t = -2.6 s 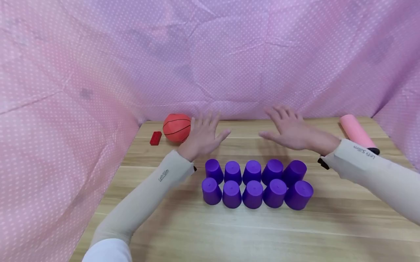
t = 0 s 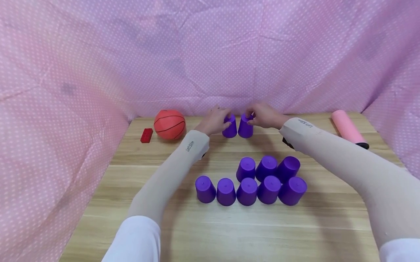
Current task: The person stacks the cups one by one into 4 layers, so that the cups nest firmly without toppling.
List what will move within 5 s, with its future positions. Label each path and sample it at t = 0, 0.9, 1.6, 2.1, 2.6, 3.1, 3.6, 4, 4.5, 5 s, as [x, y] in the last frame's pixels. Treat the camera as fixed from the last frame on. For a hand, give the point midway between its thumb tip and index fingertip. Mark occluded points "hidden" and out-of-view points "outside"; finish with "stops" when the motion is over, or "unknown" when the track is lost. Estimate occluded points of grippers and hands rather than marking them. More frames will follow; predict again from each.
purple plastic cup: [246, 168] [247, 169] [250, 168] [221, 138] [211, 128] [215, 126] stops
purple plastic cup: [266, 167] [265, 167] [267, 167] [271, 129] [265, 125] stops
left hand: [230, 121] [247, 167] [245, 165] [216, 134] [208, 124] [212, 122] [208, 122] [199, 150] [200, 189] [201, 193]
right hand: [248, 122] [270, 163] [272, 165] [277, 127] [267, 119] [265, 121] [269, 121] [288, 147] [296, 170] [296, 171]

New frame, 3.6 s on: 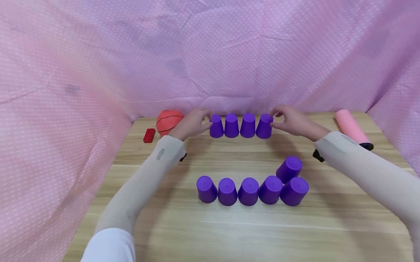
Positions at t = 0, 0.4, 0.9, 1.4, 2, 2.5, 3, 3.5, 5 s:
purple plastic cup: [289, 168] [289, 168] [289, 169] [289, 171] [290, 170] [291, 160] [270, 114] [259, 110] [258, 111]
purple plastic cup: [207, 189] [207, 189] [207, 190] [206, 190] [206, 191] [202, 162] [218, 112] [223, 110] [223, 111]
left hand: [210, 122] [200, 150] [201, 189] [202, 193] [200, 192] [197, 161] [215, 106] [223, 102] [225, 192]
right hand: [271, 121] [289, 147] [298, 170] [298, 171] [298, 171] [298, 158] [274, 110] [261, 103] [251, 196]

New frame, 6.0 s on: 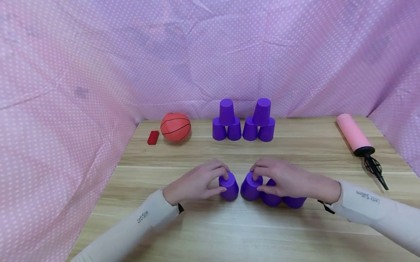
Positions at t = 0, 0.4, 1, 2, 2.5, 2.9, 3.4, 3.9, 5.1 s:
purple plastic cup: [228, 186] [225, 139] [232, 90] [234, 90] [236, 89] [243, 91] stops
purple plastic cup: [251, 187] [250, 135] [246, 110] stops
purple plastic cup: [271, 196] [271, 196] [271, 196] [271, 196] [271, 196] [271, 196] [271, 196] [278, 192] [249, 162]
purple plastic cup: [295, 201] [295, 201] [295, 201] [295, 201] [295, 201] [295, 201] [295, 201] [307, 193] [289, 172]
left hand: [225, 186] [221, 138] [232, 82] [234, 78] [234, 77] [245, 104] [268, 180] [276, 193] [245, 161]
right hand: [256, 186] [259, 134] [247, 103] [245, 105] [256, 105] [273, 121] [300, 178] [306, 196] [290, 168]

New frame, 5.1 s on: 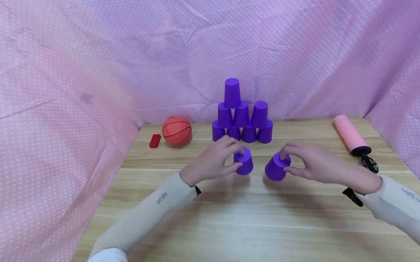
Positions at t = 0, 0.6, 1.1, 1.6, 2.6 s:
purple plastic cup: [243, 161] [230, 126] [232, 83] [237, 68] [243, 65]
purple plastic cup: [277, 167] [266, 124] [259, 91] [252, 93] [251, 92]
left hand: [242, 161] [228, 122] [229, 74] [237, 54] [242, 51]
right hand: [284, 167] [274, 117] [259, 82] [253, 81] [253, 81]

